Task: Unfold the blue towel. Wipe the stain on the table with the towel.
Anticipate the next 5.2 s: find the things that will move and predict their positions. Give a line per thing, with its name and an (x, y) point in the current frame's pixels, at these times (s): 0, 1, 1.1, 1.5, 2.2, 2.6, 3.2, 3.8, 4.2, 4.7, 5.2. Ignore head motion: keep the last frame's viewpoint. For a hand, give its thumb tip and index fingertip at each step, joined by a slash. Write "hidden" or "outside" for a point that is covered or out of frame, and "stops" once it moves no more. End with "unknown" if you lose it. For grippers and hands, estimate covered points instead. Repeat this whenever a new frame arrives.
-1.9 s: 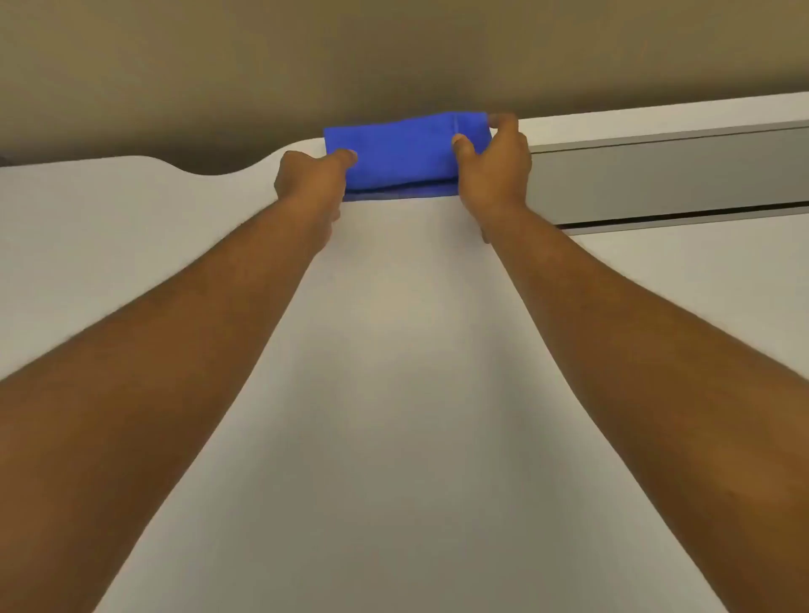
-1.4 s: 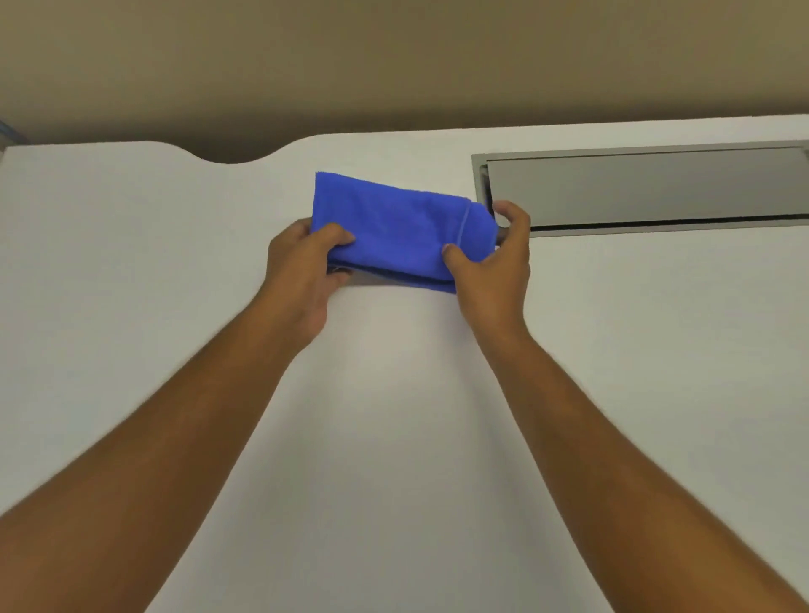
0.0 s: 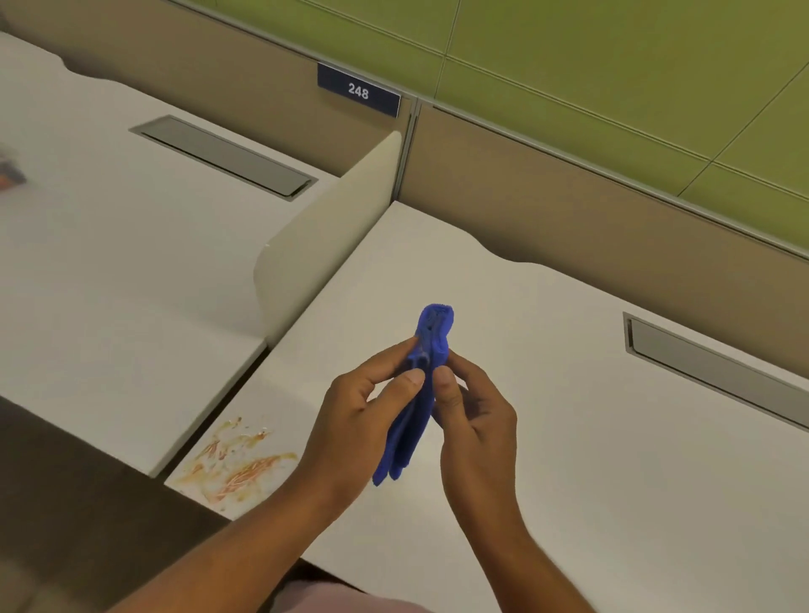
blue towel: (418, 392) (418, 426) (411, 428) (424, 410) (362, 428) (347, 461) (310, 412) (320, 408) (300, 453) (271, 458) (251, 464)
left hand: (414, 371)/(431, 338) (353, 353)/(378, 346) (358, 356)/(379, 349) (360, 358)/(370, 345) (281, 483)/(298, 477) (261, 578)/(220, 555) (288, 534)/(262, 539) (308, 528)/(261, 539) (349, 556)/(304, 590) (372, 541)/(332, 531) (407, 520)/(368, 502)
right hand: (444, 366)/(433, 344) (488, 368)/(459, 368) (484, 373)/(459, 373) (482, 353)/(459, 356) (423, 473)/(408, 472) (375, 478)/(363, 472) (273, 407)/(258, 376) (280, 412)/(262, 382) (265, 469)/(238, 437) (233, 487)/(196, 461) (215, 492)/(176, 477)

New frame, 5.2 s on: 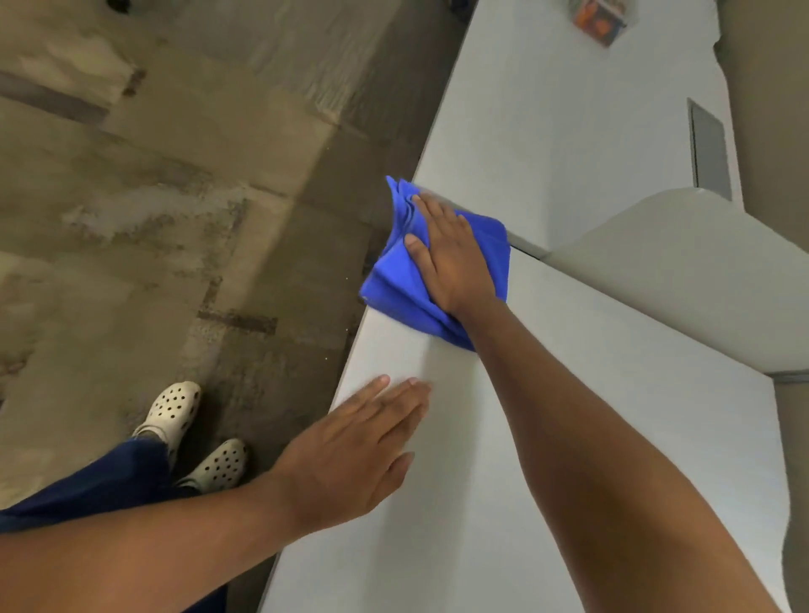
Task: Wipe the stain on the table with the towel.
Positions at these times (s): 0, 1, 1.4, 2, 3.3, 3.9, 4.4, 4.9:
blue towel: (436, 263) (390, 308) (403, 272) (417, 283) (437, 339) (421, 251) (406, 277) (396, 255)
left hand: (411, 446)/(421, 392) (386, 542)/(424, 484) (383, 522)/(424, 481) (385, 524)/(425, 480) (367, 382)/(321, 334) (382, 377)/(331, 325) (385, 388)/(327, 333) (385, 385)/(320, 339)
right hand: (413, 233)/(418, 201) (346, 288)/(346, 272) (365, 248)/(359, 232) (384, 253)/(414, 215) (412, 307)/(434, 264) (407, 198)/(412, 217) (384, 258)/(399, 205) (358, 247)/(388, 247)

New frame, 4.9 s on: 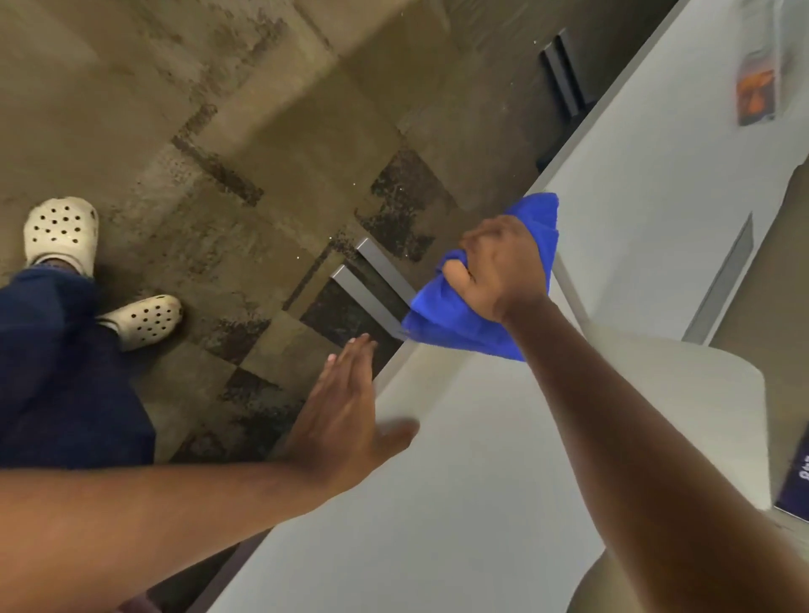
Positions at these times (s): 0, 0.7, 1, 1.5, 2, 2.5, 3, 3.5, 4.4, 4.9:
blue towel: (487, 284) (488, 275) (461, 309) (493, 252) (478, 290) (495, 268) (505, 301) (487, 292) (478, 304) (531, 322)
left hand: (420, 412)/(367, 325) (416, 414)/(340, 332) (416, 414)/(344, 333) (419, 417)/(347, 334) (420, 427)/(351, 342) (425, 432)/(357, 347) (424, 433)/(356, 348) (405, 473)/(336, 375) (368, 493)/(394, 441) (377, 497)/(398, 444)
right hand: (452, 252)/(483, 271) (448, 254)/(457, 259) (409, 305)/(426, 300) (476, 199)/(480, 223) (433, 288)/(473, 240) (480, 237)/(488, 222) (492, 283)/(530, 258) (452, 269)/(462, 237) (436, 287)/(490, 246) (516, 307)/(544, 279)

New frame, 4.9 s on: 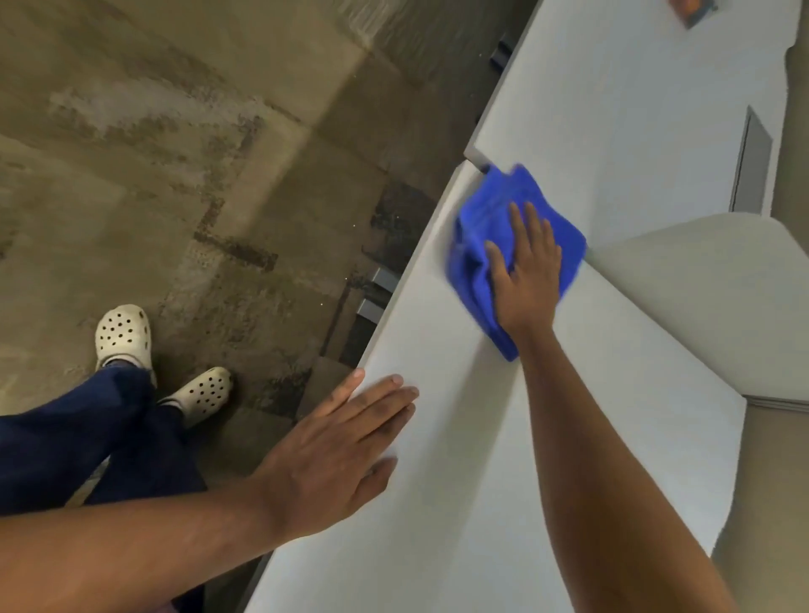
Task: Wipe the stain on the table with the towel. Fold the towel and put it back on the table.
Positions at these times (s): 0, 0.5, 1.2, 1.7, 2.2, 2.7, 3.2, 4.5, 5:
blue towel: (512, 255) (472, 224) (461, 270) (452, 251) (443, 268) (442, 364) (461, 386) (471, 341) (459, 343)
left hand: (398, 453)/(409, 401) (396, 458)/(411, 404) (399, 453)/(410, 401) (390, 459)/(400, 442) (378, 450)/(389, 411) (357, 348)/(376, 354) (430, 389)/(442, 381) (427, 276)/(453, 304) (492, 317)/(492, 311)
right hand: (488, 243)/(512, 213) (440, 204)/(474, 173) (432, 271)/(459, 232) (398, 247)/(449, 203) (413, 256)/(429, 222) (419, 364)/(438, 328) (391, 482)/(422, 447) (465, 447)/(478, 420) (490, 390)/(528, 378)

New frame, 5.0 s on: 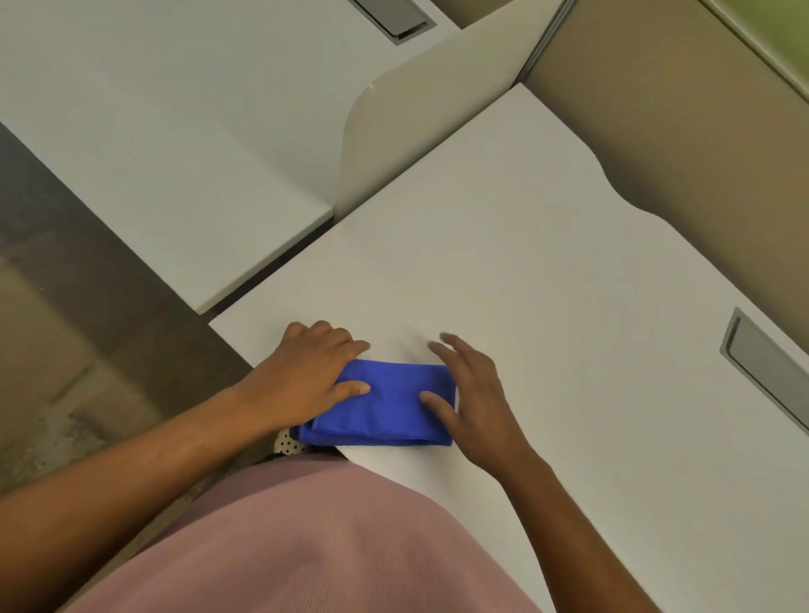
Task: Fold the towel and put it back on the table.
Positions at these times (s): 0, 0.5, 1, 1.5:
blue towel: (382, 404) (446, 404) (588, 387) (699, 306)
left hand: (370, 382)/(364, 347) (413, 383)/(426, 368) (560, 344)/(563, 335) (674, 281)/(673, 250)
right hand: (428, 391)/(430, 348) (500, 405)/(497, 394) (640, 420)/(645, 406) (737, 328)/(753, 338)

